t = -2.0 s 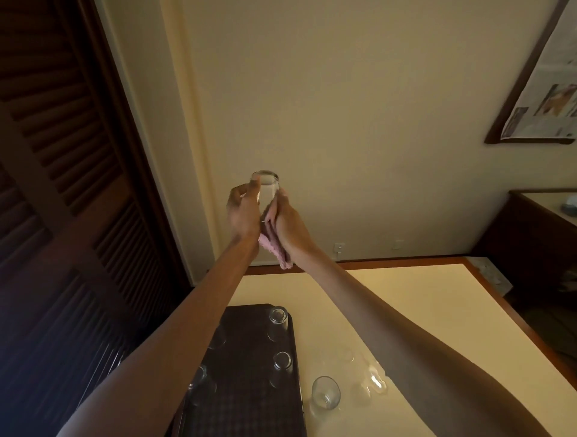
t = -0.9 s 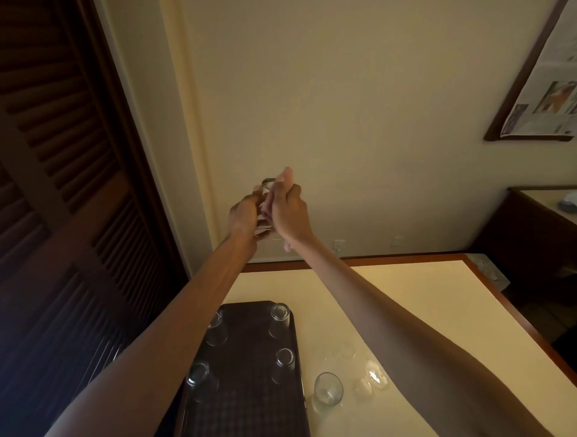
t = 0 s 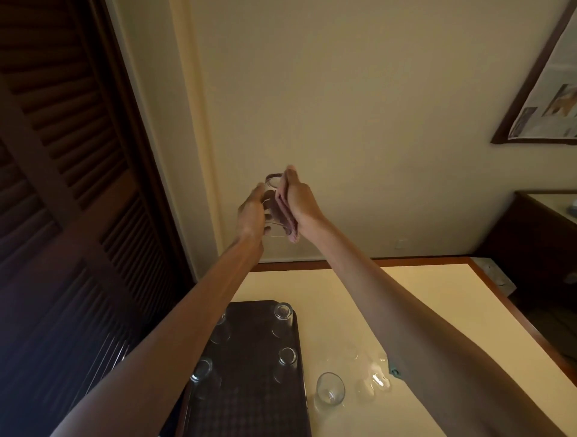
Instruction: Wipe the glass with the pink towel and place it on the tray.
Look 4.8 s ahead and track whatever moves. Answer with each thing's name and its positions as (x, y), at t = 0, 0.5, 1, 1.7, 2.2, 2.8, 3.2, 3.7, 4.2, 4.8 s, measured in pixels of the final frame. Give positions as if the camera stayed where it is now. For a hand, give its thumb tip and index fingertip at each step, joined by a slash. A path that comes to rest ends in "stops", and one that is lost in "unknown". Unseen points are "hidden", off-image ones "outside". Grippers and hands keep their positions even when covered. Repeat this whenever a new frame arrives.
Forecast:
clear drinking glass: (275, 204) (269, 188) (296, 210) (296, 216) (282, 217) (278, 220) (274, 226) (246, 272) (187, 418) outside
pink towel: (284, 211) (273, 199) (307, 210) (321, 235) (311, 235) (306, 239) (302, 245) (293, 284) (257, 373) (245, 405)
left hand: (260, 185)/(281, 196) (260, 180)/(276, 195) (301, 204)/(310, 215) (304, 197)/(291, 197) (278, 193)/(272, 202) (272, 196)/(268, 208) (267, 207)/(266, 217) (240, 265)/(247, 269) (213, 427)/(177, 407) outside
right hand: (287, 167)/(271, 199) (274, 184)/(276, 191) (311, 169)/(305, 189) (306, 195)/(296, 216) (298, 197)/(288, 213) (298, 204)/(284, 219) (300, 205)/(283, 223) (289, 250)/(281, 267) (257, 331)/(243, 342) (242, 365)/(233, 381)

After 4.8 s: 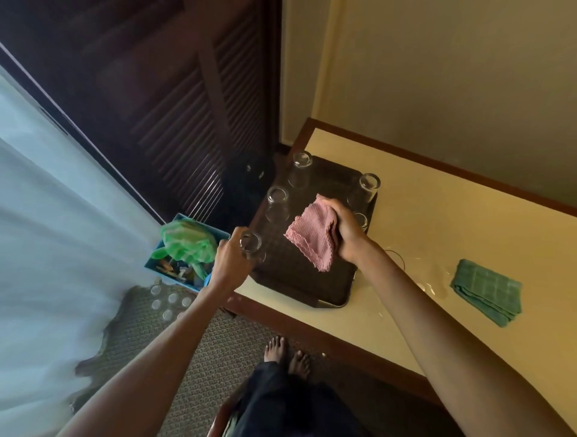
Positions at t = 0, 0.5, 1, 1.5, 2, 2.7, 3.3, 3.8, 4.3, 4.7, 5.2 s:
clear drinking glass: (252, 247) (264, 246) (264, 246) (264, 246) (264, 246) hidden hidden hidden hidden hidden hidden
clear drinking glass: (393, 261) (393, 261) (393, 261) (395, 262) (488, 180) (509, 145) (507, 121) (525, 86) (560, 81) (515, 95) (562, 83)
pink towel: (313, 232) (339, 224) (449, 245) (448, 273) (477, 221) (541, 150) (562, 85) (559, 86) (532, 121) (575, 69) (521, 132)
left hand: (264, 258)/(252, 237) (270, 242)/(269, 205) (383, 274)/(388, 239) (394, 282)/(397, 250) (513, 203)/(493, 160) (535, 123)/(517, 136) (529, 81)/(531, 103) (556, 42)/(511, 78) outside/(534, 68) (541, 39)/(521, 85) outside/(546, 56)
right hand: (322, 200)/(309, 210) (352, 192)/(340, 199) (481, 216)/(455, 218) (482, 251)/(449, 253) (506, 199)/(489, 203) outside/(537, 134) (565, 83)/(571, 67) (571, 76)/(507, 91) (571, 70)/(537, 83) outside/(557, 61) (569, 75)/(527, 87)

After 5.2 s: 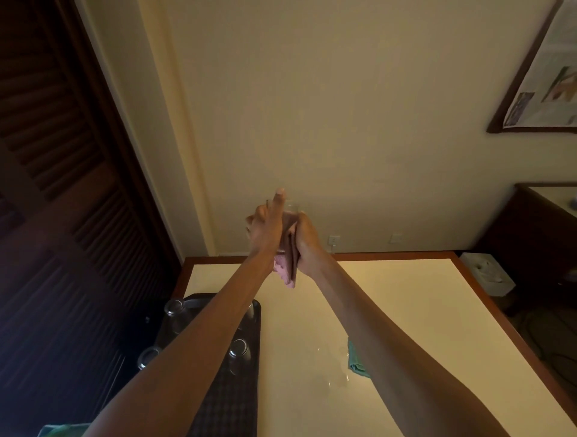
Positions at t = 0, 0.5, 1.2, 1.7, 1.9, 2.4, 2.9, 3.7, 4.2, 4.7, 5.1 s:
clear drinking glass: (284, 225) (283, 235) (277, 222) (285, 220) (276, 219) (289, 218) (280, 228) (278, 221) (270, 212) (265, 227) (266, 223)
pink towel: (287, 254) (296, 209) (292, 213) (286, 251) (290, 212) (290, 247) (290, 232) (285, 229) (272, 266) (279, 246) (280, 228)
left hand: (283, 184)/(278, 207) (262, 209)/(288, 223) (261, 198)/(282, 211) (275, 187)/(275, 199) (262, 193)/(273, 209) (277, 180)/(286, 201) (257, 197)/(287, 219) (263, 186)/(286, 207) (262, 181)/(267, 196) (261, 204)/(258, 216) (248, 199)/(256, 213)
right hand: (294, 215)/(273, 229) (296, 197)/(283, 214) (286, 210)/(283, 207) (290, 221)/(277, 237) (289, 209)/(276, 216) (295, 211)/(282, 225) (297, 188)/(280, 215) (296, 190)/(273, 211) (280, 232)/(265, 241) (295, 207)/(279, 224) (296, 190)/(274, 212)

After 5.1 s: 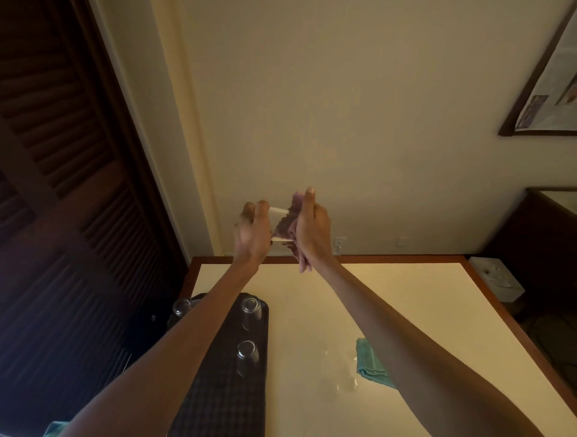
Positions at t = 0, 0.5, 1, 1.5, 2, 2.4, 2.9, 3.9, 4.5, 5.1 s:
clear drinking glass: (280, 224) (284, 228) (287, 218) (282, 212) (287, 221) (291, 235) (292, 308) (285, 337) stops
pink towel: (294, 229) (295, 234) (304, 235) (307, 230) (312, 246) (308, 255) (333, 318) (331, 310) (291, 290) (284, 283)
left hand: (262, 200)/(269, 214) (269, 205)/(277, 218) (269, 198)/(279, 213) (262, 190)/(270, 200) (276, 195)/(280, 202) (280, 210)/(281, 222) (302, 304)/(287, 290) (305, 329)/(291, 292) (284, 277)/(284, 275) (275, 290)/(273, 268)
right hand: (312, 191)/(288, 213) (315, 198)/(295, 219) (313, 185)/(298, 213) (308, 175)/(290, 200) (302, 205)/(294, 223) (312, 211)/(300, 237) (335, 282)/(335, 305) (330, 289)/(330, 298) (300, 296)/(301, 294) (291, 291)/(292, 274)

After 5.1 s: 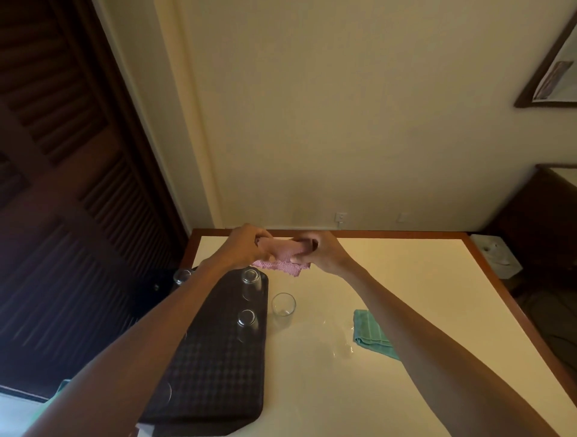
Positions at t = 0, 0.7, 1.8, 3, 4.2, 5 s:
clear drinking glass: (284, 307) (284, 307) (288, 306) (271, 234) (267, 217) (272, 206)
pink towel: (283, 254) (289, 257) (313, 299) (283, 237) (266, 222) (269, 212)
left hand: (274, 261)/(272, 239) (277, 250)/(281, 242) (291, 321)/(279, 298) (258, 202)/(274, 234) (248, 201)/(255, 212) (250, 178)/(257, 194)
right hand: (290, 262)/(292, 246) (299, 264)/(303, 265) (312, 284)/(315, 310) (279, 229)/(296, 244) (278, 218)/(283, 215) (269, 217)/(284, 211)

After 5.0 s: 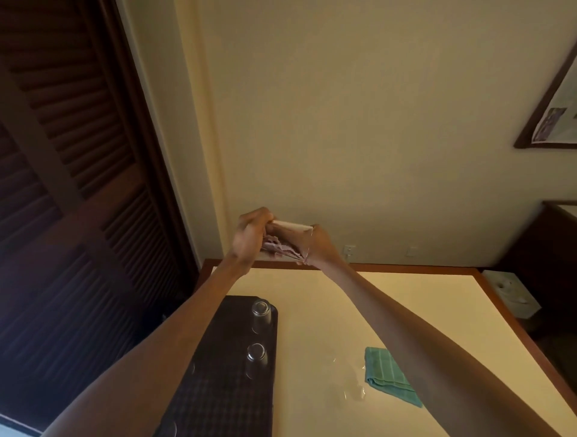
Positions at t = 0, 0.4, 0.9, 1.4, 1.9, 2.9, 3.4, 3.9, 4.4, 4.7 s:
clear drinking glass: (288, 241) (285, 244) (285, 236) (299, 238) (299, 239) (290, 247) (295, 247) (293, 256) (290, 258) (285, 272)
pink towel: (283, 245) (285, 243) (286, 239) (297, 244) (295, 245) (290, 249) (293, 255) (292, 263) (289, 259) (291, 284)
left hand: (268, 215)/(274, 230) (278, 223)/(288, 237) (276, 206)/(285, 226) (281, 207)/(285, 222) (284, 208)/(286, 225) (282, 221)/(292, 236) (276, 216)/(282, 231) (279, 225)/(280, 240) (282, 227)/(285, 243) (276, 245)/(269, 245)
right hand: (283, 251)/(297, 245) (312, 227)/(304, 223) (313, 232)/(311, 225) (294, 234)/(296, 254) (294, 238)/(298, 242) (320, 239)/(314, 239) (292, 245)/(295, 265) (292, 256)/(290, 280) (311, 263)/(311, 250) (291, 271)/(288, 297)

